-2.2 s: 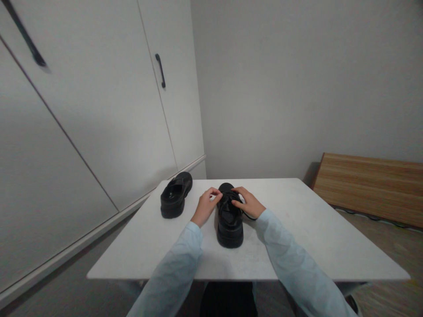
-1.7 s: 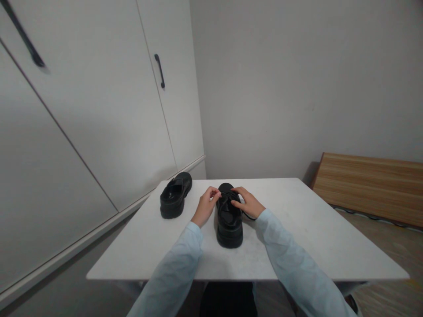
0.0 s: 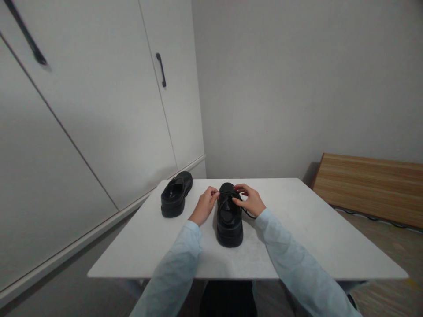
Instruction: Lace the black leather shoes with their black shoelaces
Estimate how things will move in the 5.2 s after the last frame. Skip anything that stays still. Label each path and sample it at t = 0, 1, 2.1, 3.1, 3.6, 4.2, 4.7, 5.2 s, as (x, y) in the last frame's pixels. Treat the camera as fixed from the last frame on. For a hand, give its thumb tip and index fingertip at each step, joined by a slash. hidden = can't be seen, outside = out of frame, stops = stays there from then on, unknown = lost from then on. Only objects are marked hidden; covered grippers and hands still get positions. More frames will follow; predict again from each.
black shoelace: (225, 195) (224, 196) (223, 196) (220, 191) (220, 190) (227, 199) (234, 197) (235, 197)
left hand: (219, 194)/(219, 195) (219, 190)/(217, 193) (219, 197)/(219, 196) (206, 183)/(208, 187) (207, 183)/(208, 186) (221, 196)/(219, 208) (226, 201)/(225, 191) (228, 204)/(227, 189)
right hand: (234, 199)/(234, 189) (235, 200)/(234, 189) (235, 200)/(234, 188) (236, 201)/(234, 189) (236, 201)/(233, 189) (240, 194)/(238, 192) stops

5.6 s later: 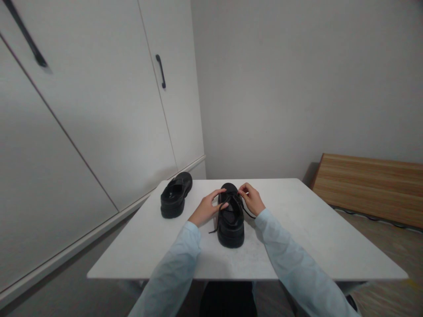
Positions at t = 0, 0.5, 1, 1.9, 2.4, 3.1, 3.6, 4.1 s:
left hand: (228, 205)/(227, 191) (226, 202)/(227, 191) (225, 201)/(227, 191) (222, 197)/(227, 191) stops

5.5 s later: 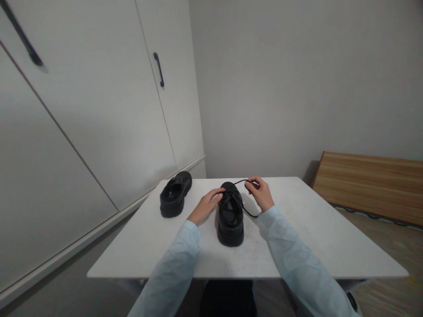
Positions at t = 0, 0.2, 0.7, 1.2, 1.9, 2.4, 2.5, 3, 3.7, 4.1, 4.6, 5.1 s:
black shoelace: (242, 192) (243, 196) (238, 198) (229, 196) (228, 196) (228, 195) (228, 195) (228, 195) stops
left hand: (222, 195)/(226, 190) (221, 193)/(226, 190) (218, 193)/(220, 189) (220, 194)/(221, 194) (222, 193)/(222, 193) (222, 191)/(221, 193) (221, 191)/(221, 192) (221, 191)/(220, 193) (218, 196)/(220, 193) (221, 193)/(221, 193) (218, 189)/(218, 190) (216, 188)/(215, 189)
right hand: (244, 182)/(247, 183) (242, 185)/(244, 186) (233, 199)/(234, 187) stops

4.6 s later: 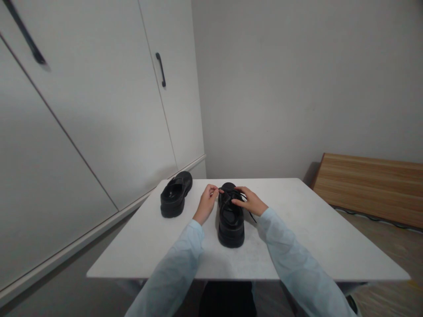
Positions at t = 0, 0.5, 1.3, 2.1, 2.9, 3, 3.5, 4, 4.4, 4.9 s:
left hand: (218, 190)/(218, 191) (216, 188)/(216, 190) (219, 191)/(218, 192) (218, 197)/(218, 197) (212, 187)/(212, 188) (210, 186)/(211, 187) (205, 183)/(206, 187) (204, 183)/(206, 186) stops

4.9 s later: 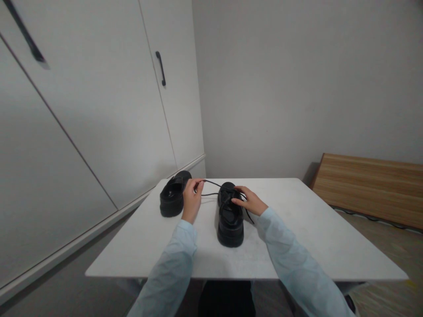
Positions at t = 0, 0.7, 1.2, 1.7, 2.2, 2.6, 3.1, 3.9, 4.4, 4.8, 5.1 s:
black shoelace: (218, 190) (220, 187) (231, 195) (242, 193) (248, 192) (248, 193) (242, 196) (234, 194) (231, 193) stops
left hand: (203, 182)/(206, 182) (213, 188)/(215, 185) (228, 199)/(231, 197) (221, 191)/(223, 190) (217, 192)/(220, 190) (217, 193)/(221, 191) (219, 193)/(221, 191) (219, 192)/(220, 192) (217, 191)/(217, 191) (212, 186)/(211, 187) (216, 188)/(215, 189)
right hand: (232, 200)/(232, 189) (232, 198)/(230, 184) (229, 200)/(226, 186) (239, 187)/(235, 185) (255, 179)/(253, 175) (257, 178)/(256, 175) (242, 189)/(238, 184) (232, 202)/(233, 186) stops

